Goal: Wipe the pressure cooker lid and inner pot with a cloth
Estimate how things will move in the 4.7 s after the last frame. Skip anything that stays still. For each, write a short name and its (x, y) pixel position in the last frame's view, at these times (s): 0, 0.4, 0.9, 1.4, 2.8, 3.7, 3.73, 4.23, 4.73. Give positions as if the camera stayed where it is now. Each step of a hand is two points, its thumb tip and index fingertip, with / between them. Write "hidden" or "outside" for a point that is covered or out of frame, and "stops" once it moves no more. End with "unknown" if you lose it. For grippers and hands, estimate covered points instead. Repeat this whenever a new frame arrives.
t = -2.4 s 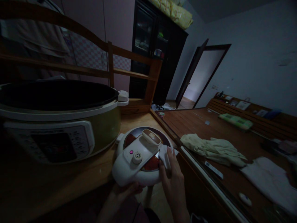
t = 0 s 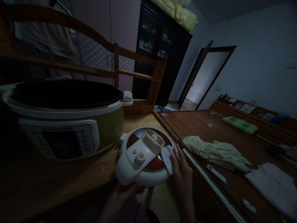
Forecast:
white wiping cloth: (168, 157) (168, 157) (165, 155) (149, 152) (167, 158) (165, 158) (165, 158) (171, 152) (171, 152)
right hand: (174, 157)/(178, 146) (173, 161)/(169, 150) (168, 163)/(165, 151) (156, 168)/(148, 149) (171, 163)/(171, 152) (169, 169)/(165, 165) (169, 169)/(166, 165) (174, 163)/(168, 155) (173, 164)/(167, 157)

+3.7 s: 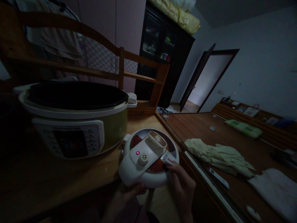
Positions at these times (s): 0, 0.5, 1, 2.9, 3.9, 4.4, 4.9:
white wiping cloth: (168, 159) (174, 153) (173, 153) (170, 163) (172, 170) (176, 158) (176, 157)
right hand: (171, 170)/(168, 166) (176, 165)/(171, 157) (175, 166)/(170, 158) (169, 174)/(168, 162) (166, 178)/(169, 165) (179, 160)/(179, 150) (178, 158)/(179, 149)

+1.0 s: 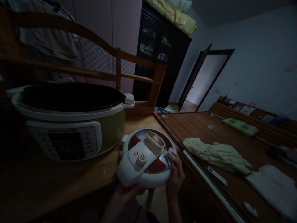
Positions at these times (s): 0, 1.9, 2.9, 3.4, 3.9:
white wiping cloth: (171, 153) (169, 163) (170, 170) (174, 158) (175, 156)
right hand: (173, 166)/(168, 158) (168, 173)/(167, 162) (164, 178)/(167, 165) (177, 159)/(178, 149) (177, 158)/(177, 148)

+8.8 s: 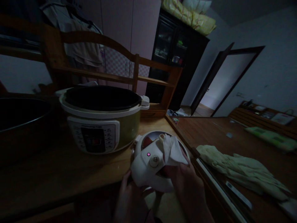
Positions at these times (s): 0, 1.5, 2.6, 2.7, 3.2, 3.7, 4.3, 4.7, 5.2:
white wiping cloth: (173, 152) (176, 166) (170, 129) (169, 126) (162, 143) (166, 146) (177, 158) (182, 164) (149, 140)
left hand: (138, 177)/(140, 164) (133, 177)/(137, 165) (135, 176)/(137, 163) (135, 177)/(136, 164) (137, 175)/(136, 166) (136, 173)/(134, 166) (135, 171)/(141, 165) (136, 173)/(137, 165) (138, 174)/(139, 166)
right hand: (179, 161)/(176, 143) (184, 159)/(176, 150) unknown

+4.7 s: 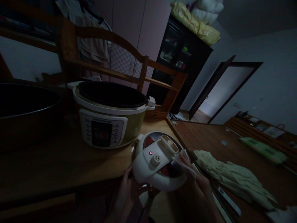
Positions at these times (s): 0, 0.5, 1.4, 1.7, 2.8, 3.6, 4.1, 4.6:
white wiping cloth: (184, 164) (155, 139) (158, 150) (164, 157) (154, 185) (141, 151) (136, 164) (153, 184)
right hand: (190, 173)/(181, 159) (158, 142)/(150, 136) (162, 153)/(159, 162) (164, 165)/(158, 154) (156, 196)/(151, 177) (135, 164)/(140, 148) (127, 183)/(128, 165) (163, 186)/(155, 172)

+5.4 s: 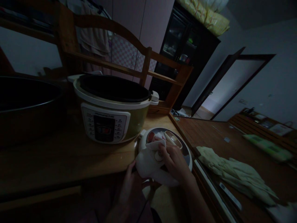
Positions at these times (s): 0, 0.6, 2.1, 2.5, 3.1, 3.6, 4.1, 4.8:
white wiping cloth: (156, 142) (157, 144) (148, 177) (169, 181) (198, 172) (188, 159) (189, 162) (190, 170)
left hand: (143, 166)/(144, 158) (142, 166)/(141, 157) (138, 163)/(144, 159) (142, 172)/(146, 158) (141, 171)/(144, 156) (142, 173)/(145, 157) (140, 171)/(141, 156) (136, 167)/(142, 158)
right hand: (161, 145)/(151, 142) (161, 147)/(152, 145) (151, 197)/(141, 182) (175, 202)/(162, 191) (203, 195)/(194, 178) (189, 167)/(183, 154) (191, 170)/(185, 158) (192, 180)/(193, 167)

